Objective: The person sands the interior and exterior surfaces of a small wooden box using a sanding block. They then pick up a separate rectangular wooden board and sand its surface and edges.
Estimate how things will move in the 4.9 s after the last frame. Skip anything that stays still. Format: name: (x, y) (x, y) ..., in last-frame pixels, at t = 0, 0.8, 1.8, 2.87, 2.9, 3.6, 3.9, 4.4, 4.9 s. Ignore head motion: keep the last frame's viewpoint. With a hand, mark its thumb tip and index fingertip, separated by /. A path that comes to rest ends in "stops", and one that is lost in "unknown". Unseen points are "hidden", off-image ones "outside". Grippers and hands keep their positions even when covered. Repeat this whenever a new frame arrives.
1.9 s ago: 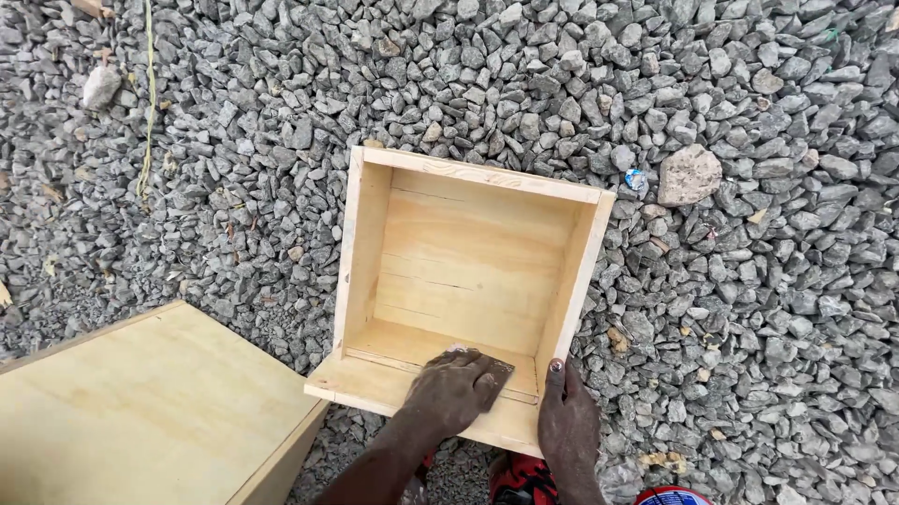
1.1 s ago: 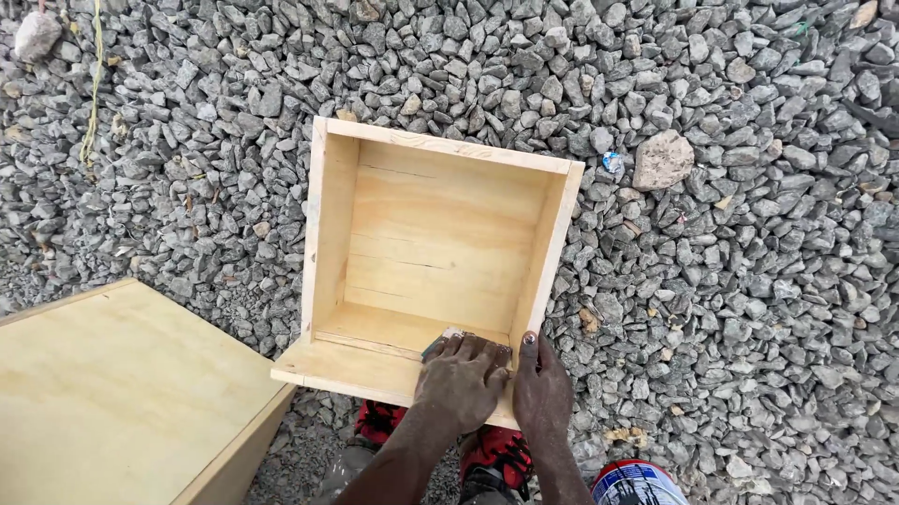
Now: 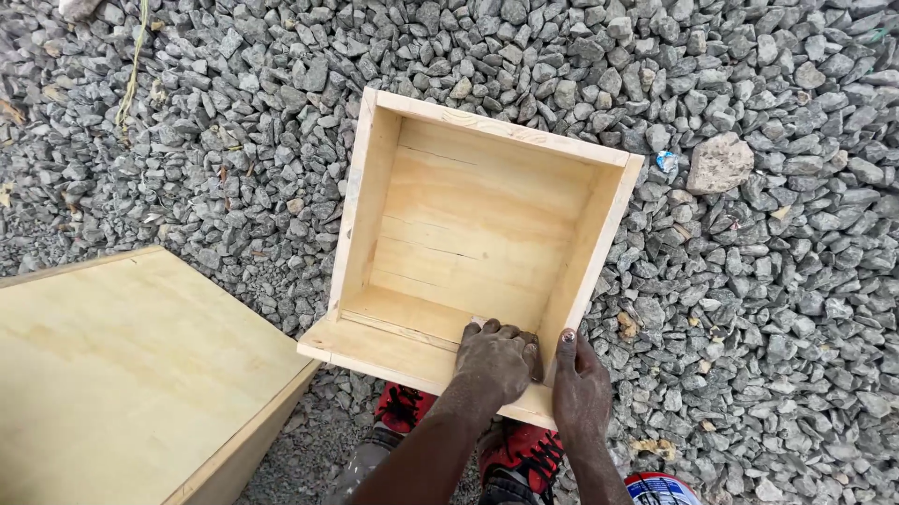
small plywood drawer box: (471, 252) (497, 242) (531, 188) (530, 198) (528, 193) (544, 191) (533, 192) stops
dark sanding block: (513, 346) (423, 315) (583, 279) (564, 256) (564, 253) (588, 241) (628, 193) (577, 252) (562, 269)
left hand: (534, 344)/(523, 345) (438, 271)/(430, 273) (589, 275)/(585, 251) (597, 268)/(595, 245) (599, 267)/(602, 244) (627, 253)/(548, 192) (666, 211)/(593, 161) (613, 261)/(538, 223) (590, 278)/(527, 241)
right hand: (570, 333)/(569, 328) (537, 379)/(560, 398) (723, 178)/(713, 190) (712, 214)/(687, 216) (713, 216)/(687, 214) (727, 196)/(699, 200) (715, 207)/(679, 210) (718, 217)/(705, 236) (718, 211)/(693, 210)

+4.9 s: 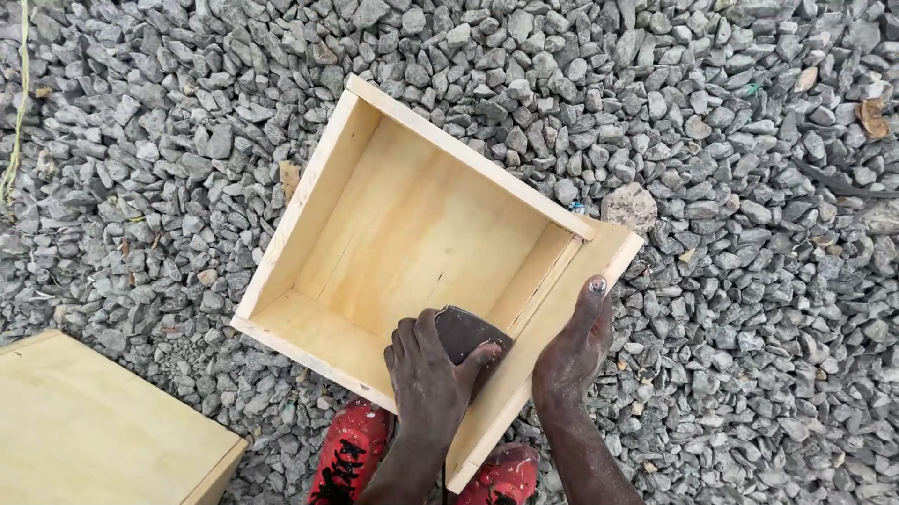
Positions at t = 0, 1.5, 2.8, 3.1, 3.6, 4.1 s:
dark sanding block: (469, 338) (465, 342) (481, 363) (488, 364) (487, 349) (484, 373)
left hand: (497, 346)/(432, 311) (462, 342)/(466, 338) (493, 390)/(467, 331) (502, 360)/(483, 332) (486, 316)/(472, 292) (459, 304)/(465, 326)

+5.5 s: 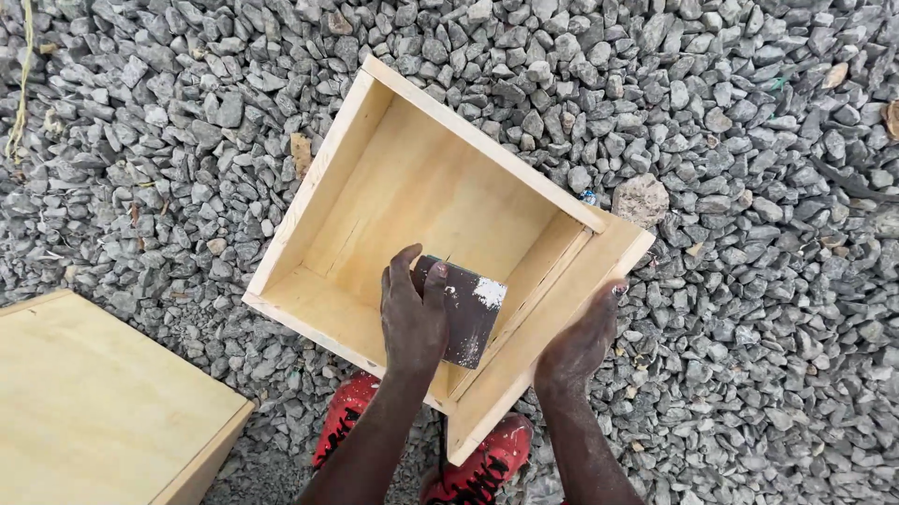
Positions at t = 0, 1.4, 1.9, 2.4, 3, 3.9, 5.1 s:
small plywood drawer box: (440, 250) (427, 255) (438, 259) (430, 242) (432, 253) (440, 272) outside
dark sanding block: (458, 309) (550, 352) (583, 307) (375, 488) (460, 472) hidden outside
left hand: (436, 264)/(419, 249) (566, 355)/(542, 313) (588, 321)/(581, 280) (376, 486)/outside (464, 496)/(458, 433) outside/(405, 488) outside
right hand: (607, 298)/(605, 288) (567, 304)/(600, 292) (576, 303)/(592, 298) (470, 395)/(504, 370) (504, 409)/(493, 390) (502, 380)/(530, 368) (304, 327)/(369, 295)

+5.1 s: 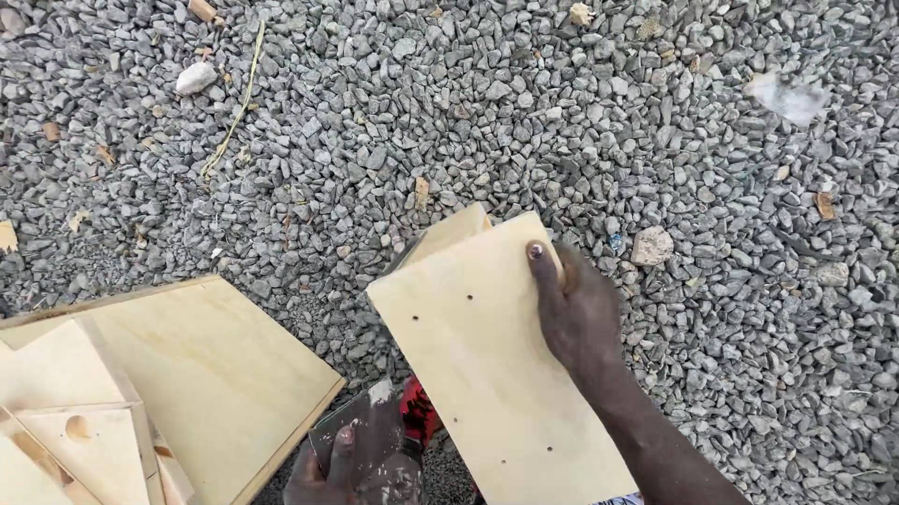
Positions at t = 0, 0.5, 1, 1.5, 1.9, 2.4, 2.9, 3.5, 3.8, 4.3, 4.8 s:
small plywood drawer box: (492, 358) (558, 361) (559, 343) (543, 349) (549, 352) (551, 354) (524, 328) (595, 245) stops
dark sanding block: (358, 435) (495, 386) (527, 307) (526, 396) (542, 455) (589, 275) (538, 397) (540, 311) (548, 309) (555, 290) (549, 344)
left hand: (348, 430)/(352, 437) (475, 367)/(480, 332) (551, 309)/(497, 264) (563, 419)/(559, 364) (581, 487)/(587, 440) (625, 290)/(625, 243) (580, 412)/(570, 399) (573, 333)/(556, 298) (596, 332)/(548, 289) (618, 265)/(574, 218) (598, 337)/(552, 287)
right hand: (538, 247)/(532, 254) (625, 304)/(656, 287) (617, 316)/(650, 293) (634, 330)/(619, 327) (675, 329)/(606, 305) (646, 360)/(583, 340) (601, 417)/(568, 409) (641, 277)/(625, 279) (649, 243)/(620, 256) (645, 244)/(618, 259) (647, 244)/(625, 254)

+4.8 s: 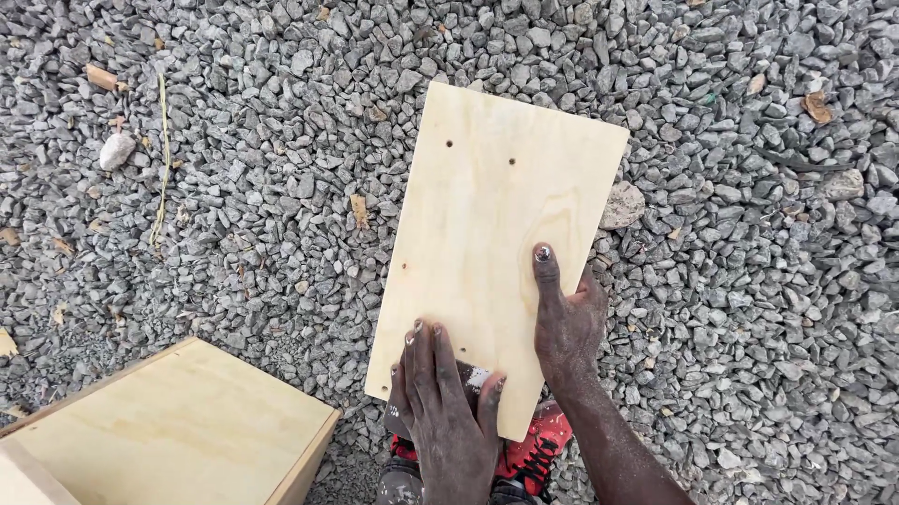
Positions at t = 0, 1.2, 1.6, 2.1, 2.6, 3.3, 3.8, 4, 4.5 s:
small plywood drawer box: (492, 255) (496, 274) (486, 258) (494, 256) (492, 248) (491, 247) (486, 257) (491, 254) (505, 256)
dark sanding block: (442, 397) (424, 161) (373, 404) (353, 380) (399, 337) (397, 230) (391, 173) (375, 242) (388, 265)
left hand: (502, 374)/(439, 327) (511, 121)/(468, 56) (444, 395)/(415, 334) (356, 326)/(335, 292) (420, 308)/(360, 246) (464, 249)/(452, 192) (455, 193)/(447, 128) (432, 277)/(429, 212) (444, 309)/(441, 242)
right hand: (542, 250)/(538, 256) (521, 276)/(547, 225) (500, 263)/(538, 213) (462, 490)/(450, 436) (453, 242)/(504, 174) (485, 245)/(547, 191) (456, 260)/(518, 190) (464, 258)/(522, 186) (482, 268)/(534, 198)

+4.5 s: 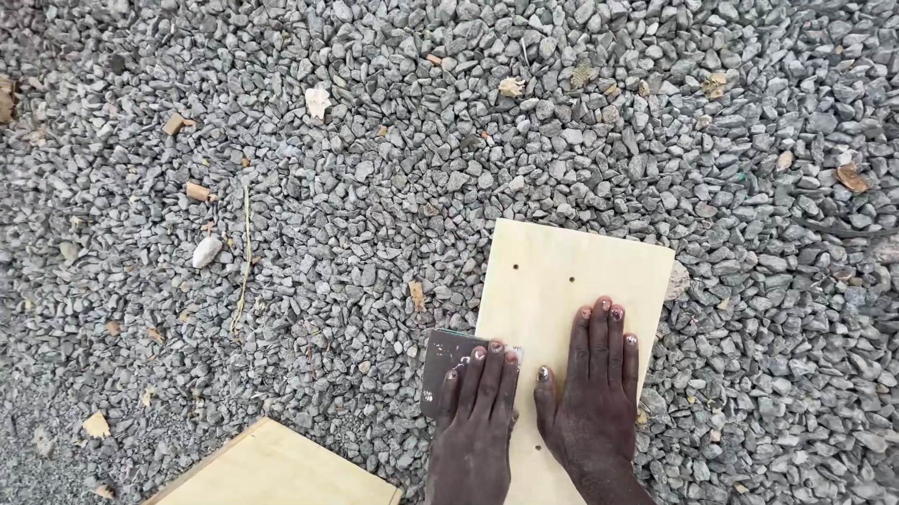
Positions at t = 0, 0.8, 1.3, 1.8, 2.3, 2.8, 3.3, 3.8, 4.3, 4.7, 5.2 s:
small plywood drawer box: (562, 358) (553, 363) (556, 387) (539, 381) (539, 364) (546, 366) (550, 362) (550, 356) (553, 355) (549, 355) (545, 367)
dark sanding block: (464, 376) (487, 324) (520, 264) (548, 443) (556, 384) (583, 272) (601, 271) (598, 285) (590, 248) (574, 247) (570, 296)
left hand: (515, 411)/(510, 356) (534, 356)/(534, 301) (572, 292)/(571, 237) (585, 469)/(580, 410) (481, 366)/(453, 328) (502, 361)/(468, 331) (498, 362)/(466, 333) (496, 360)/(462, 335) (493, 363)/(461, 336) (487, 366)/(461, 338) (487, 370)/(459, 340)
right hand: (544, 371)/(585, 311) (551, 366)/(574, 317) (575, 394)/(581, 335) outside/(589, 461) (527, 414)/(572, 360) (561, 297)/(606, 237) (575, 296)/(630, 238) (568, 308)/(625, 258) (564, 267)/(619, 211) (555, 266)/(599, 213) (547, 321)/(581, 261)

